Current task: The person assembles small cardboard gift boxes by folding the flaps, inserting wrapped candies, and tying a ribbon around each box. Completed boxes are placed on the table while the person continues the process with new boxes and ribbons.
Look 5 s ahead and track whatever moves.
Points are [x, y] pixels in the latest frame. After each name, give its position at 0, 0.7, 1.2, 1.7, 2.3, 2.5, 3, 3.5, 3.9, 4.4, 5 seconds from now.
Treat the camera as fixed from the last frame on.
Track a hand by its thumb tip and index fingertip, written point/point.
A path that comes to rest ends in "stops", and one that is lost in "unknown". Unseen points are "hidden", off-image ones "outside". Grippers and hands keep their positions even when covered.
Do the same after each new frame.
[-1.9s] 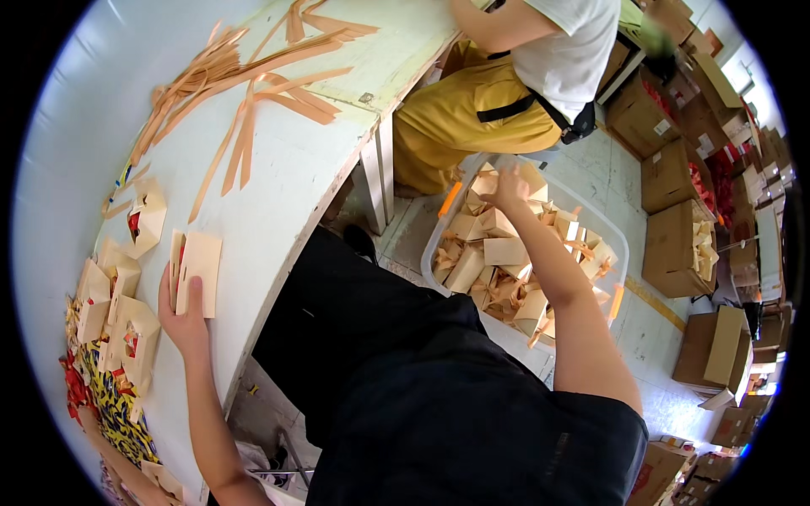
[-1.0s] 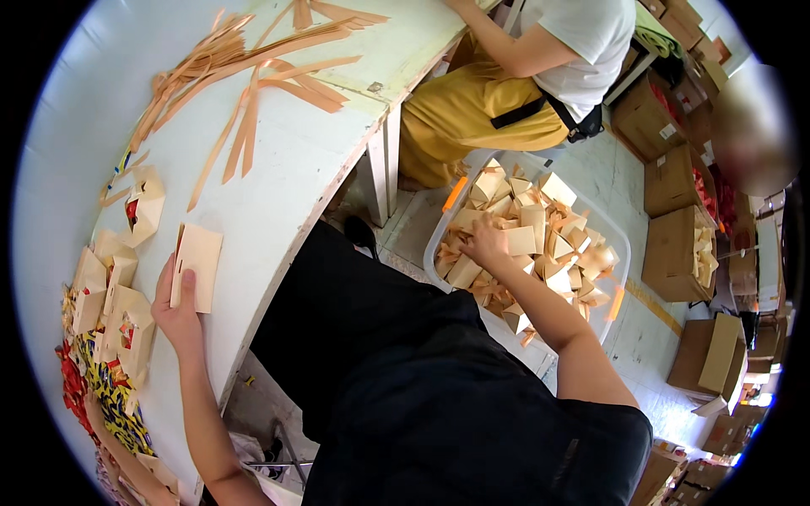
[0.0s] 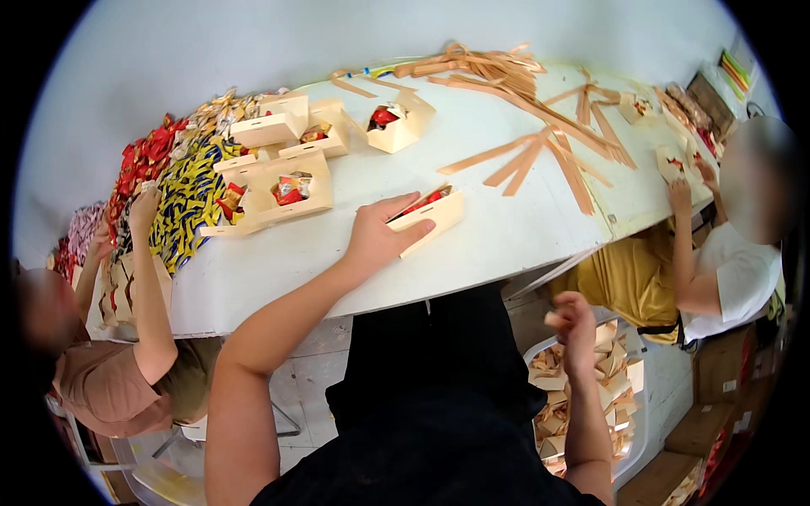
cream cardboard gift box: [430, 216] [436, 216] [434, 218] [434, 217] [431, 210] [431, 226] [433, 230] [447, 225] [446, 220] [455, 210] [450, 210]
peach satin ribbon: [553, 320] [491, 246] [476, 245] [455, 224] [433, 213] [433, 213] [430, 213] [417, 190] [419, 205] [457, 174] [474, 170]
left hand: [431, 227]/[418, 196] [434, 227]/[421, 215] [430, 227]/[422, 199] [432, 222]/[423, 203] [432, 219]/[424, 204] [421, 216]/[425, 213] [428, 210]/[426, 213] [346, 152]/[357, 155] [408, 217]/[395, 237] [453, 181]/[462, 193] [438, 174]/[445, 164]
right hand: [579, 301]/[556, 303] [496, 228]/[489, 263] [469, 212]/[461, 231] [458, 215]/[458, 231] [436, 207]/[434, 220] [438, 207]/[439, 220] [443, 211]/[445, 223] [445, 222]/[468, 229] [443, 219]/[464, 225] [445, 214]/[461, 220] [445, 211]/[459, 218]

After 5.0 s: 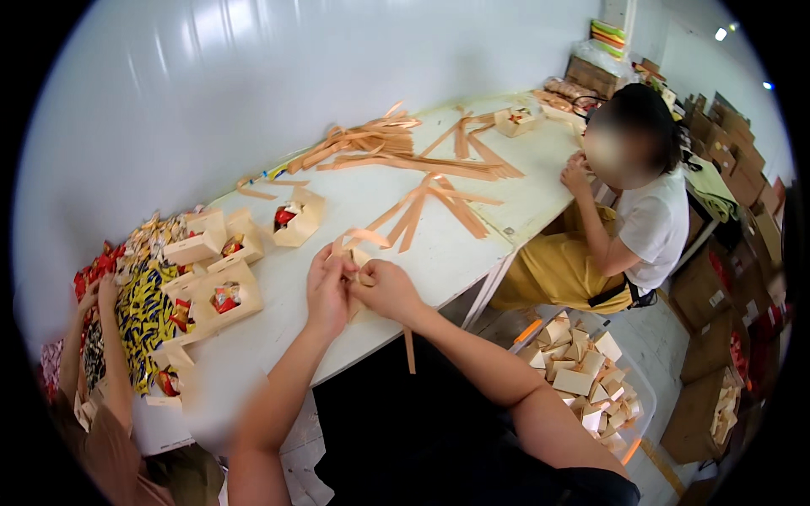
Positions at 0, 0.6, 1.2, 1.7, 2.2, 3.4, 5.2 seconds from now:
cream cardboard gift box: [356, 281] [380, 305] [367, 293] [368, 289] [367, 296] [366, 296] [371, 277]
peach satin ribbon: [364, 240] [374, 252] [363, 255] [350, 236] [339, 257] [342, 290] [356, 262]
left hand: [335, 254]/[339, 243] [369, 263]/[377, 260] [357, 262]/[367, 260] [353, 257]/[362, 264] [351, 254]/[369, 256] [352, 262]/[358, 257] [313, 244]/[327, 260]
right hand: [351, 283]/[367, 284] [370, 293]/[385, 283] [367, 264]/[391, 269] [376, 189]/[378, 205] [353, 235]/[358, 243] [365, 259]/[376, 267] [412, 272]/[418, 277]

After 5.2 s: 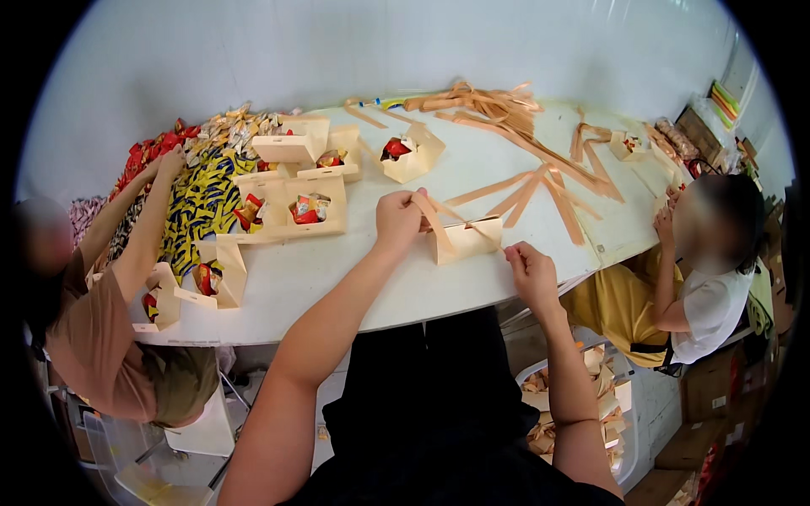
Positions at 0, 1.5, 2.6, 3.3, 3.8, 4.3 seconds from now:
cream cardboard gift box: [467, 240] [463, 239] [459, 264] [451, 268] [454, 258] [470, 264]
peach satin ribbon: [458, 220] [471, 224] [469, 237] [470, 233] [472, 235] [474, 245]
left hand: [422, 186]/[429, 207] [457, 237]/[456, 237] [469, 234]/[454, 221] [464, 230]/[468, 223] [463, 235]/[467, 234] [451, 215]/[453, 226]
right hand: [508, 251]/[509, 258] [483, 225]/[484, 231] [475, 226]/[483, 238] [466, 242]/[464, 235] [466, 236]/[468, 230] [515, 258]/[508, 268]

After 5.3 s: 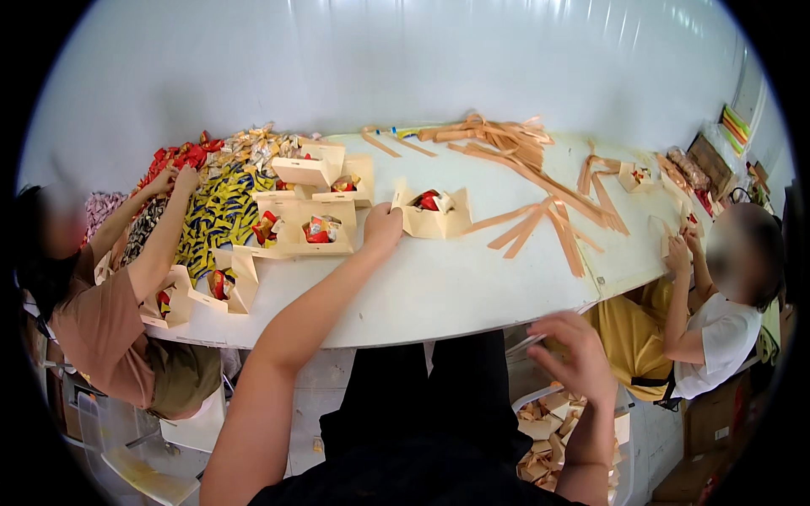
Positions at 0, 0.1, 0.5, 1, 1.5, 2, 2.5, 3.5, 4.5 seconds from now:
cream cardboard gift box: [434, 211] [446, 234] [454, 265] [451, 279] [456, 272] [452, 276] [458, 279] [442, 247] [468, 273]
peach satin ribbon: hidden hidden hidden hidden hidden hidden hidden [541, 242] [609, 189]
left hand: [398, 211]/[405, 218] [404, 221]/[409, 228] [435, 243]/[440, 242] [441, 245]/[452, 245] [436, 239]/[446, 238] [443, 260]/[458, 254] [447, 266]/[462, 259] [440, 246]/[430, 232] [462, 278]/[456, 257]
right hand: [532, 352]/[536, 335] [517, 323]/[517, 306] [469, 271]/[468, 258] [453, 272]/[455, 268] [469, 313]/[463, 266] [456, 289]/[461, 260] [468, 284]/[473, 268] [528, 264]/[528, 254] [643, 85]/[630, 103]

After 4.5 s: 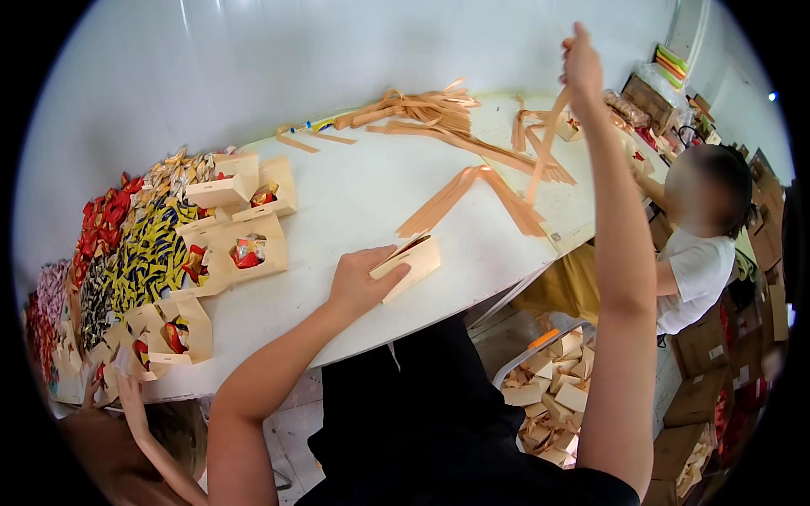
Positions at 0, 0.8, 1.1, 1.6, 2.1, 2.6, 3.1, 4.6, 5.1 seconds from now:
cream cardboard gift box: [409, 263] [408, 262] [407, 259] [406, 257] [422, 276] [424, 269] [423, 272] [435, 279] [436, 276]
peach satin ribbon: [547, 142] [519, 299] [517, 302] [503, 299] [527, 294] [409, 252] [420, 205] [431, 270] [422, 231]
left hand: [405, 267]/[395, 246] [407, 264]/[395, 244] [405, 264]/[394, 245] [404, 264]/[400, 249] [405, 253]/[409, 258] [389, 252]/[371, 258] [423, 213]/[435, 222] [437, 239]/[445, 246] [427, 234]/[439, 235]
right hand: [572, 30]/[558, 50] [431, 259]/[431, 271] [422, 263]/[424, 273] [410, 255]/[411, 267] [418, 271]/[437, 278] [430, 266]/[440, 279] [420, 266]/[434, 278] [440, 257]/[443, 245] [439, 235]/[432, 237]

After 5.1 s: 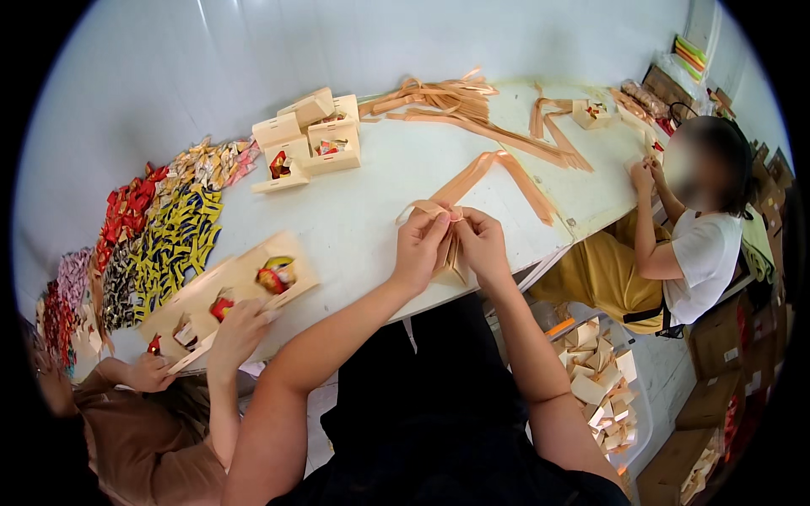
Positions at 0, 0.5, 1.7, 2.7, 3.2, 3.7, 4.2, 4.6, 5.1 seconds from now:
cream cardboard gift box: [451, 256] [461, 241] [465, 250] [462, 262] [452, 251] [448, 261] [453, 255] [477, 253] hidden
peach satin ribbon: [438, 211] [454, 216] [471, 229] [465, 232] [453, 234] [455, 232] [448, 244] [485, 245] hidden
left hand: [443, 214]/[454, 216] [429, 199]/[444, 209] [453, 235]/[452, 234] [458, 232]/[455, 220] [457, 236]/[445, 225] [451, 220]/[449, 215] [454, 225]/[457, 228] [455, 222]/[453, 220] [396, 208]/[394, 198]
right hand: [454, 216]/[447, 218] [528, 217]/[516, 226] [483, 228]/[479, 221] [472, 230]/[481, 238] [457, 238]/[468, 238] [457, 238]/[459, 231] [457, 230]/[460, 228] [521, 263]/[522, 266] [607, 419]/[606, 404]

